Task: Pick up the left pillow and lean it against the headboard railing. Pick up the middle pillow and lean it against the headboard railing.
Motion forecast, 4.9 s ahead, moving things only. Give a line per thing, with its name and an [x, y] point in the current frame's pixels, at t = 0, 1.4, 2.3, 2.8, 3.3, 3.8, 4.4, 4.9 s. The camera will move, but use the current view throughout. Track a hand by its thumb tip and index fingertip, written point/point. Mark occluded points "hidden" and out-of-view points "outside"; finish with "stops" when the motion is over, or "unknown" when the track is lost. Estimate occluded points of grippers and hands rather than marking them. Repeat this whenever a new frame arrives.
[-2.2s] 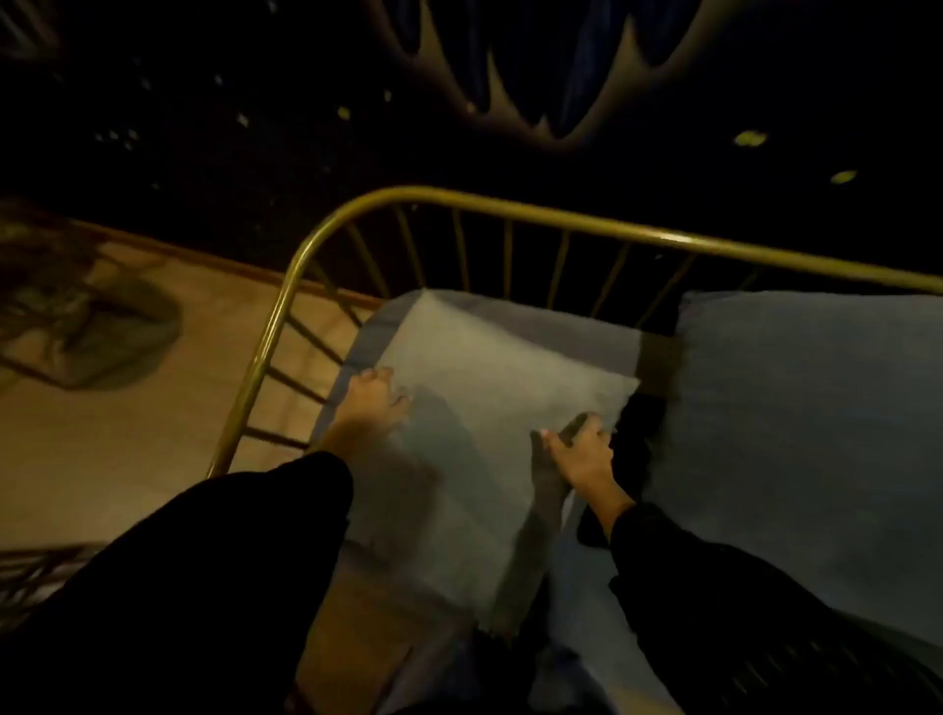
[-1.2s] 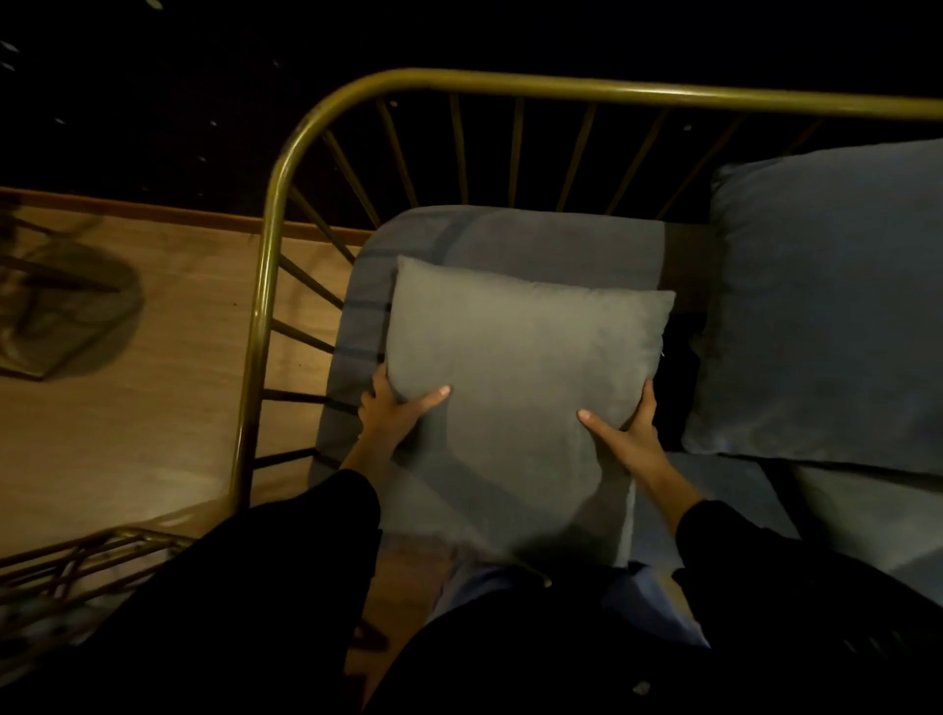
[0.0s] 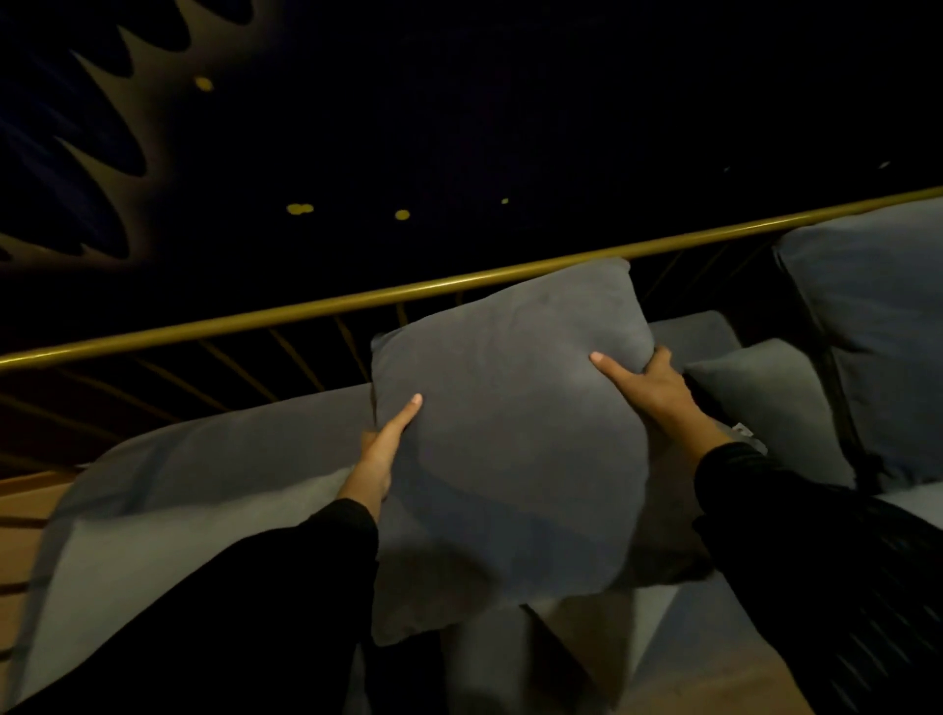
large blue-gray pillow: [523, 450] [173, 374] [185, 389] [171, 403] stops
light gray square pillow: [611, 619] [611, 619] [611, 619] [611, 619] [583, 481] [586, 477] [611, 551] [625, 564]
left hand: [424, 393]/[397, 415] outside [90, 501]/[78, 501] [446, 481]/[439, 473] [512, 451]/[472, 438] [539, 491]/[482, 522] [552, 525]/[471, 526] [554, 538]/[488, 529]
right hand: [590, 350]/[645, 346] [192, 431]/[255, 360] [248, 449]/[291, 433] [563, 445]/[591, 436] [646, 438]/[686, 411] [633, 395]/[649, 391] [689, 502]/[719, 505] [713, 520]/[740, 524]

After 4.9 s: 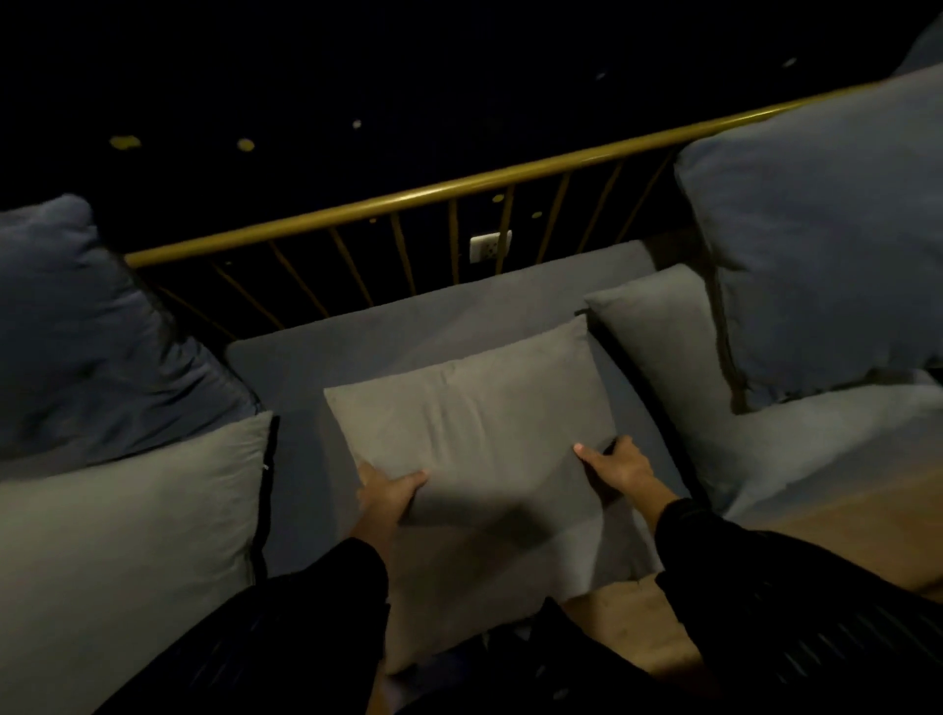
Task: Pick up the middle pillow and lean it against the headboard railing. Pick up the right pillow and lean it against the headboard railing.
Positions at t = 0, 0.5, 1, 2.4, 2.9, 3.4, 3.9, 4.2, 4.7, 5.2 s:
light gray square pillow: [494, 486] [497, 453] stops
large blue-gray pillow: [825, 243] [825, 243] [777, 269] [457, 189] [433, 234] [429, 259] [411, 257] stops
light gray square pillow: [715, 398] [715, 398] [715, 398] [715, 398] [715, 398] [715, 398] [715, 398] [763, 351] [770, 343] [816, 342]
left hand: [426, 465]/[372, 461] [704, 292]/[676, 284] [808, 216]/[736, 230] [377, 278]/[319, 220] [347, 285]/[293, 263] [363, 281]/[322, 319] [650, 360]/[614, 341] [736, 325]/[680, 316] [749, 308]/[665, 314] [796, 316]/[678, 355]
right hand: [574, 441]/[611, 446] [872, 276]/[906, 273] outside [618, 208]/[637, 143] [527, 233]/[548, 197] [514, 253]/[540, 241] [742, 350]/[750, 348] [869, 305]/[881, 305] [867, 332]/[869, 329] [889, 311]/[878, 310]

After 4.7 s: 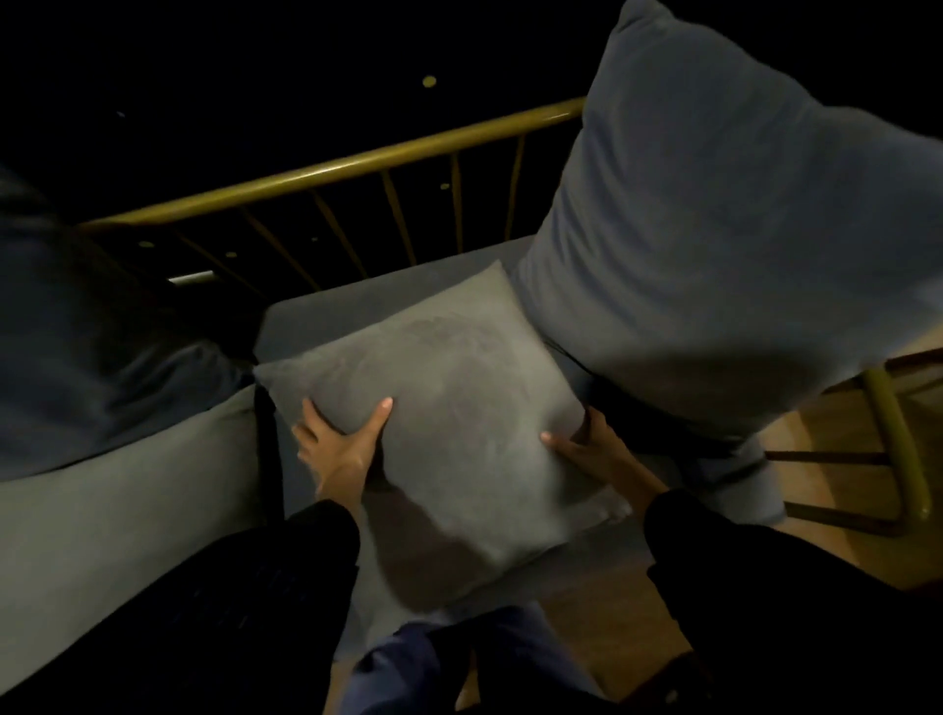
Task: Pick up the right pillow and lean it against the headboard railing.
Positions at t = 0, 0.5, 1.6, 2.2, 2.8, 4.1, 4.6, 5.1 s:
light gray square pillow: [442, 435] [440, 456] outside outside stops
large blue-gray pillow: [729, 243] [729, 243] [729, 243] [756, 265] [732, 251] [476, 195] [490, 215] [479, 207]
left hand: [391, 402]/[308, 401] [353, 448]/[290, 463] outside [658, 237]/[612, 186] [669, 136]/[582, 142] [334, 165]/[269, 169] [350, 166]/[291, 187] [44, 447]/[31, 425]
right hand: [537, 433]/[585, 412] [535, 419]/[551, 406] [207, 540]/[250, 494] [829, 299]/[897, 303] [882, 270]/outside [604, 146]/[631, 97] [611, 136]/[644, 119] [300, 380]/[346, 355]

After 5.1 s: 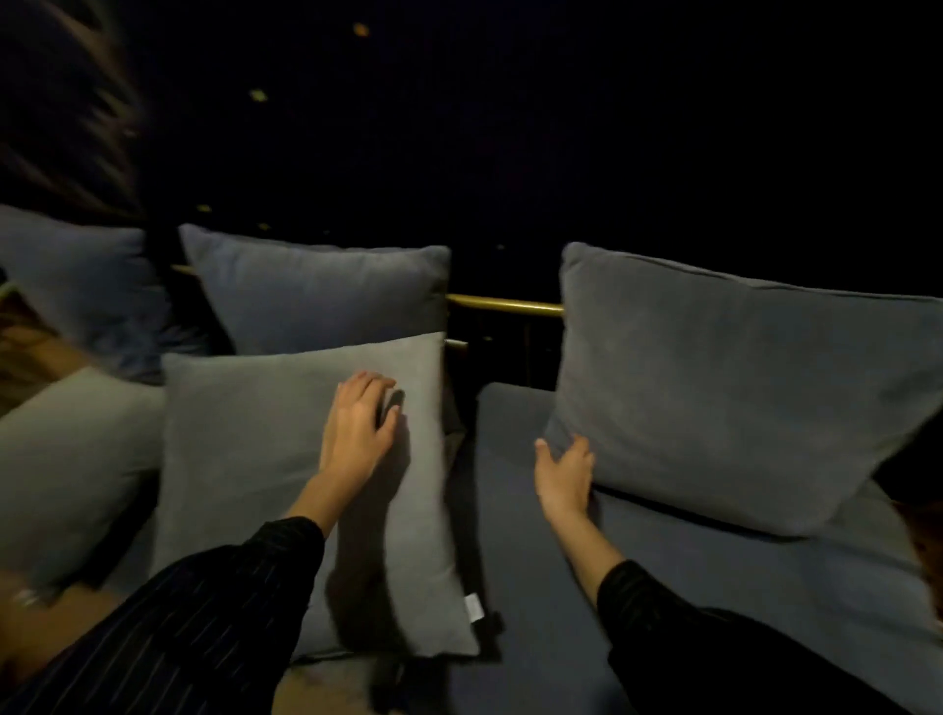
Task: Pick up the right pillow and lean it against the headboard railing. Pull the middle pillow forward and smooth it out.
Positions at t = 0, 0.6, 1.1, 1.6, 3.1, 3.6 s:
light gray square pillow: [309, 494] [301, 511] [467, 555] [672, 689] [680, 647] [669, 644]
left hand: [392, 412]/[386, 396] [217, 453]/[168, 444] [389, 487]/[370, 479] [587, 593]/[539, 565] [689, 640]/[648, 554] [662, 662]/[639, 560]
right hand: [540, 446]/[571, 444] [364, 456]/[434, 428] [564, 525]/[599, 501] [805, 684]/[828, 677] [711, 627]/[744, 584] [674, 630]/[679, 577]

